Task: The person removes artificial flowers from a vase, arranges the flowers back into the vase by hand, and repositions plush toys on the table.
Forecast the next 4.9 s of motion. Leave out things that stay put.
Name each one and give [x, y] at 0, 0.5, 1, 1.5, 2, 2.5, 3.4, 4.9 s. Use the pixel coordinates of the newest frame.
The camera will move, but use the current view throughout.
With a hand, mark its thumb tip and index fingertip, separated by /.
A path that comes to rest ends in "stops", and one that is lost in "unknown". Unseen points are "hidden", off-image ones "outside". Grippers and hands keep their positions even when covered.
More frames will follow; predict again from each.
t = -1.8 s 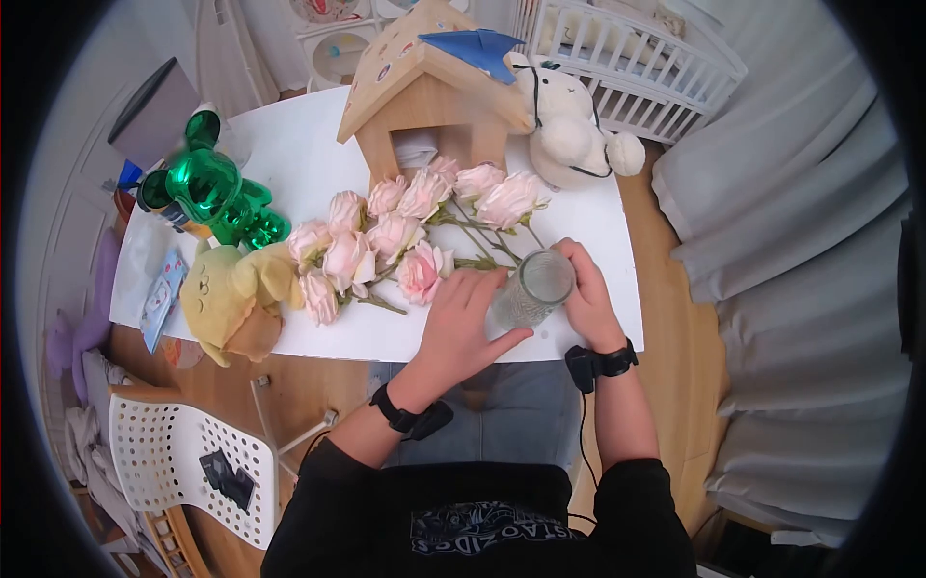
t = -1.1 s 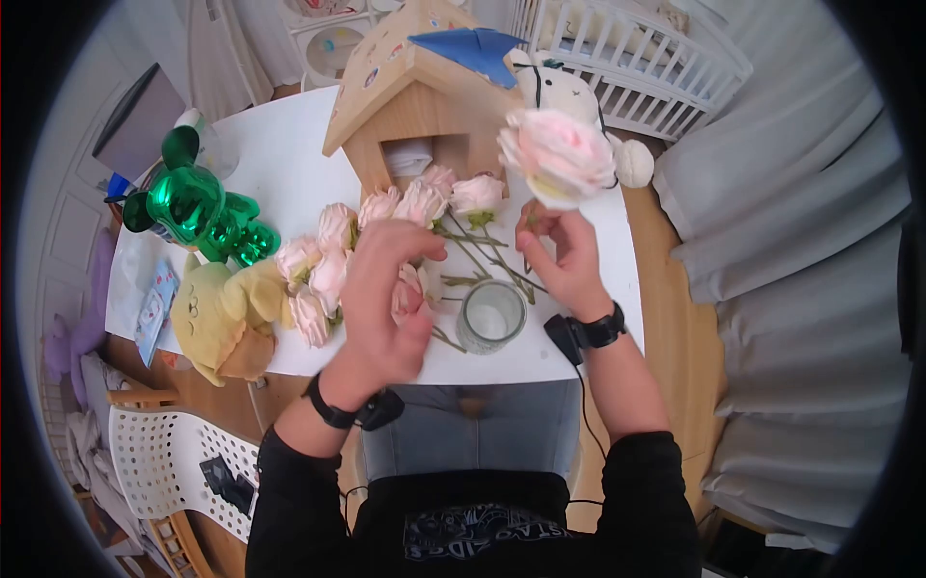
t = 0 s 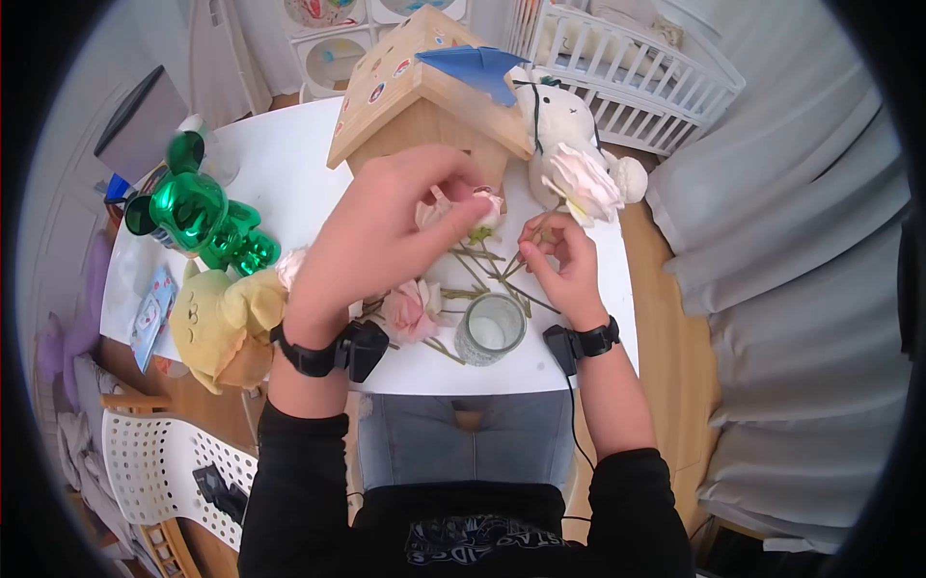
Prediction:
pink artificial rose: [582, 184] [562, 177] [557, 179] [593, 202] [488, 198] [608, 190] [573, 188] [501, 323]
left hand: [479, 224]/[477, 196] [485, 278]/[492, 273] [484, 296]/[493, 286] [475, 293]/[495, 285] [476, 295]/[497, 287] [467, 285]/[502, 293] [468, 289]/[500, 288] [474, 301]/[498, 279]
right hand: [519, 248]/[527, 227] [520, 250]/[524, 220] [520, 243]/[525, 208] [534, 233]/[527, 226] [528, 236]/[522, 228] [583, 222]/[576, 204] [562, 244]/[590, 176] [529, 219]/[531, 219]

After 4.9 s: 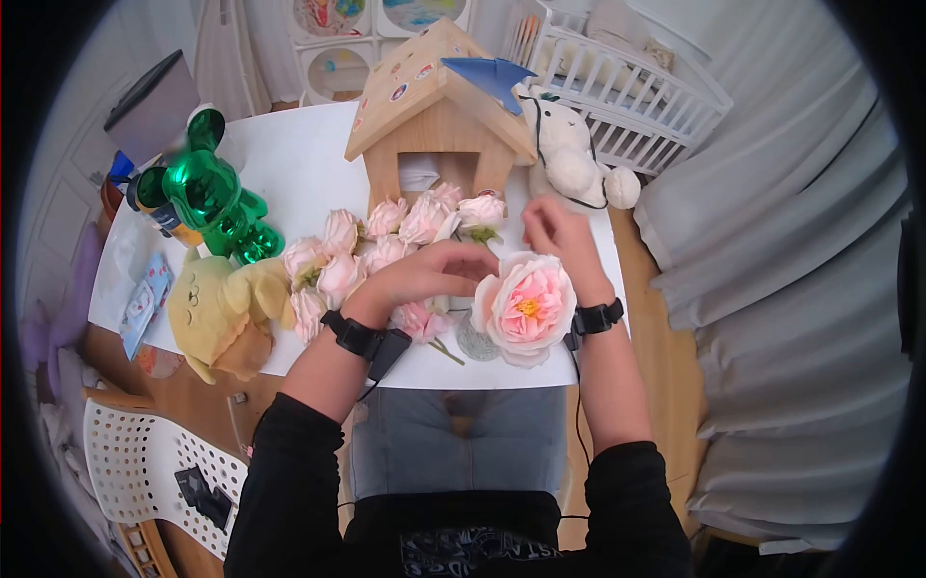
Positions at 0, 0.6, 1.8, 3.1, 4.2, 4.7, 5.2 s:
pink artificial rose: [482, 212] [482, 212] [485, 214] [523, 199] [546, 196] stops
right hand: [532, 219]/[533, 219] [505, 259]/[499, 237] [507, 256]/[509, 225] [519, 246]/[536, 186] [536, 233]/[550, 186] stops

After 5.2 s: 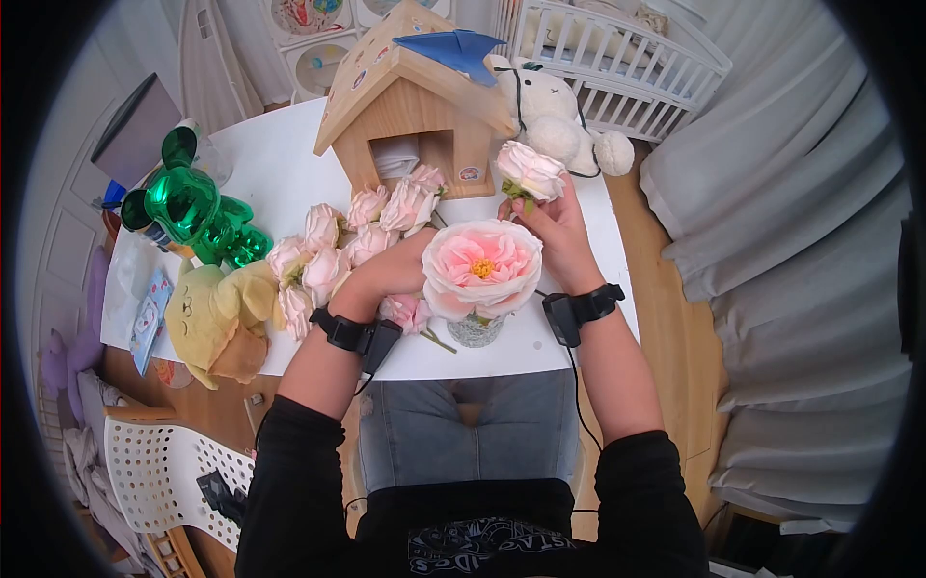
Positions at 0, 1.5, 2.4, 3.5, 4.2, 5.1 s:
pink artificial rose: [482, 269] [482, 269] [482, 269] [482, 269] [452, 227] [428, 249]
pink artificial rose: [531, 171] hidden hidden [543, 170] [784, 175] [542, 237]
left hand: [461, 280]/[475, 261] [464, 283]/[478, 260] [463, 282]/[478, 259] [454, 265]/[456, 237] [468, 252]/[443, 195] [443, 276]/[405, 215]

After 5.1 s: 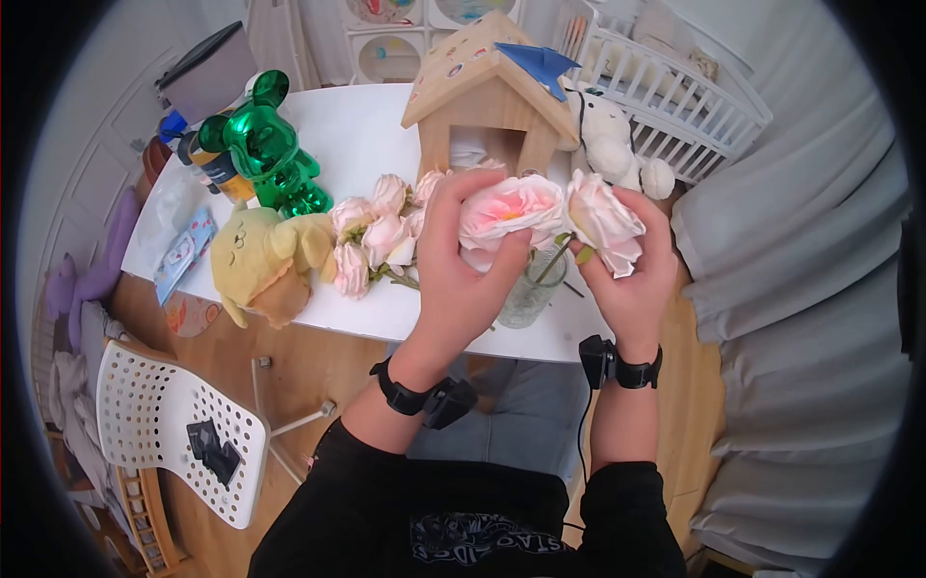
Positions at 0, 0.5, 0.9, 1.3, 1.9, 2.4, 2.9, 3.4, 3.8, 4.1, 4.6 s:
clear glass vase: [530, 289] [530, 289] [516, 301] [529, 297] [544, 292] [544, 289] [545, 286] [541, 285] [539, 288] [534, 292] [531, 299]
pink artificial rose: [512, 214] [511, 245] [515, 253] [514, 251] [514, 247] [507, 251] [503, 256] [496, 254] [492, 239] stops
pink artificial rose: [603, 221] [587, 238] [587, 238] [577, 234] [586, 228] [564, 210] [552, 208] [545, 207] stops
pink artificial rose: [478, 186] [478, 186] [478, 186] [478, 186] [478, 186] [481, 192] [495, 169] [615, 162] [739, 198] [660, 208] [608, 239]
left hand: [520, 238]/[500, 182] [527, 268]/[482, 192] [532, 303]/[507, 239] [548, 280]/[546, 243] [549, 267]/[546, 238] [533, 283]/[537, 249] [535, 283]/[539, 252] [534, 290]/[535, 270] [527, 270]/[533, 252] [524, 266]/[530, 244] [524, 266]/[530, 243]
right hand: [570, 243]/[624, 184] [613, 241]/[633, 203] [619, 261]/[631, 226] [589, 260]/[594, 222] [545, 230]/[540, 209] [543, 242]/[531, 210] [545, 226]/[545, 208] [566, 228]/[571, 209] [640, 232]/[645, 222] [564, 253]/[572, 234] [561, 282]/[584, 241]

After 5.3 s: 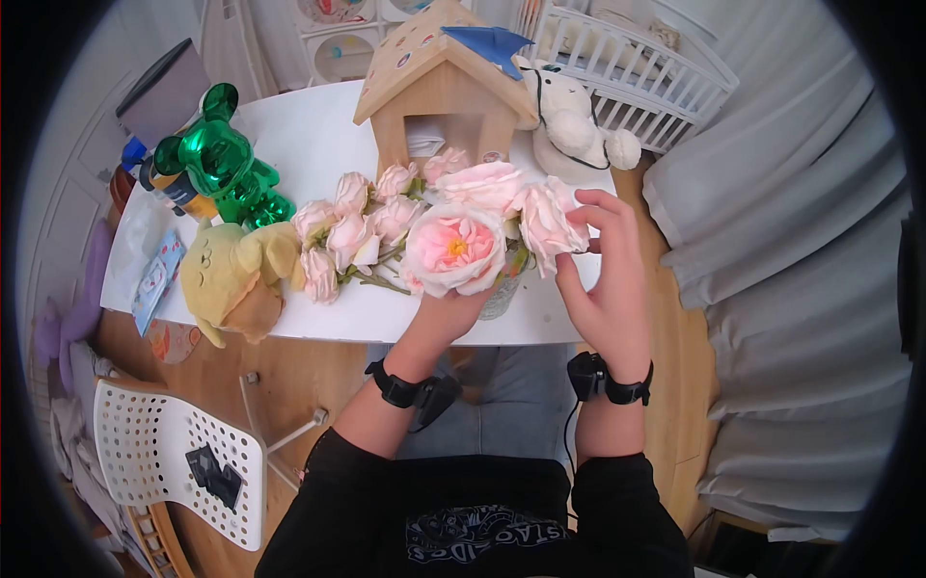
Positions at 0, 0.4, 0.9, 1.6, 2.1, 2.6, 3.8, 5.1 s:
pink artificial rose: [456, 249] [479, 277] [481, 284] [477, 283] [484, 272] [495, 264] [453, 284] hidden
pink artificial rose: [483, 188] [472, 205] [468, 212] [466, 210] [478, 198] [494, 193] [464, 209] hidden
pink artificial rose: [551, 223] [552, 242] [556, 244] [548, 245] [550, 241] [555, 225] [523, 208] hidden
pink artificial rose: [396, 220] [396, 220] [396, 220] [497, 148] [487, 148] [666, 168] [635, 226] [568, 291]
left hand: [498, 272]/[496, 249] [497, 308]/[506, 272] [502, 325]/[490, 263] [494, 329]/[483, 270] [496, 312]/[509, 283] [517, 264]/[502, 242] [490, 266]/[490, 246] unknown
right hand: [560, 257]/[571, 213] [507, 260]/[506, 221] [527, 217]/[515, 211] [501, 222]/[492, 197] [498, 213]/[483, 188] [589, 197]/[589, 178] [553, 266]/[555, 226] [516, 308]/[548, 262]

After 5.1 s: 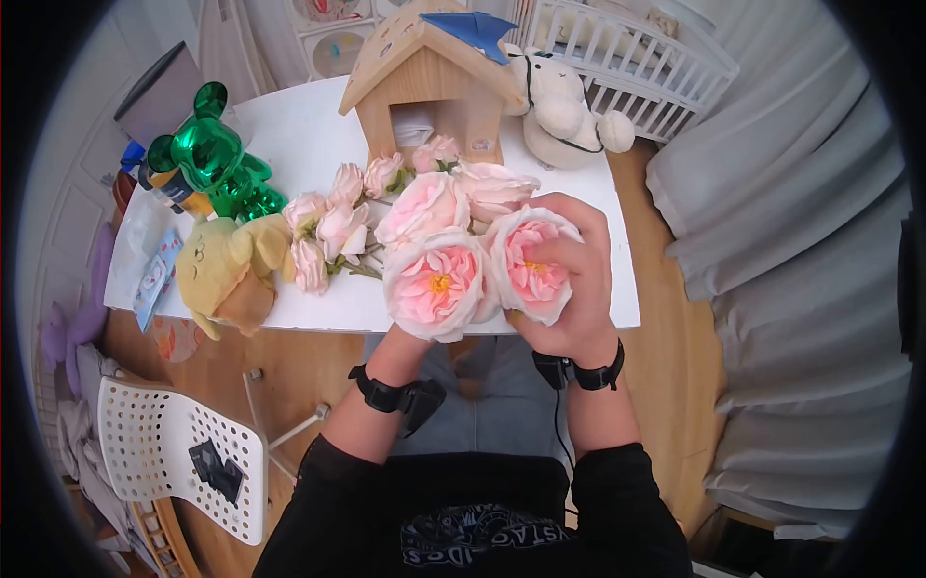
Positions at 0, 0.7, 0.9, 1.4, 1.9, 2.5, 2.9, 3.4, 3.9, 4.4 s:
pink artificial rose: hidden hidden hidden [474, 302] [474, 302] [474, 302] [474, 302] [474, 302] [474, 302] [468, 284]
pink artificial rose: [532, 263] [533, 242] [533, 238] [533, 230] stops
pink artificial rose: [304, 212] [304, 212] [304, 212] [304, 212] [304, 212] [309, 212] [285, 162] [257, 57] [739, 253] [716, 306]
right hand: [496, 290]/[521, 238] [528, 172]/[527, 162] [486, 195]/[480, 184] [489, 215]/[484, 202] [485, 220]/[478, 206] [491, 211]/[484, 198] [490, 211]/[485, 199] [545, 165]/[539, 151] [728, 235]/[722, 169] [640, 303]/[700, 253]

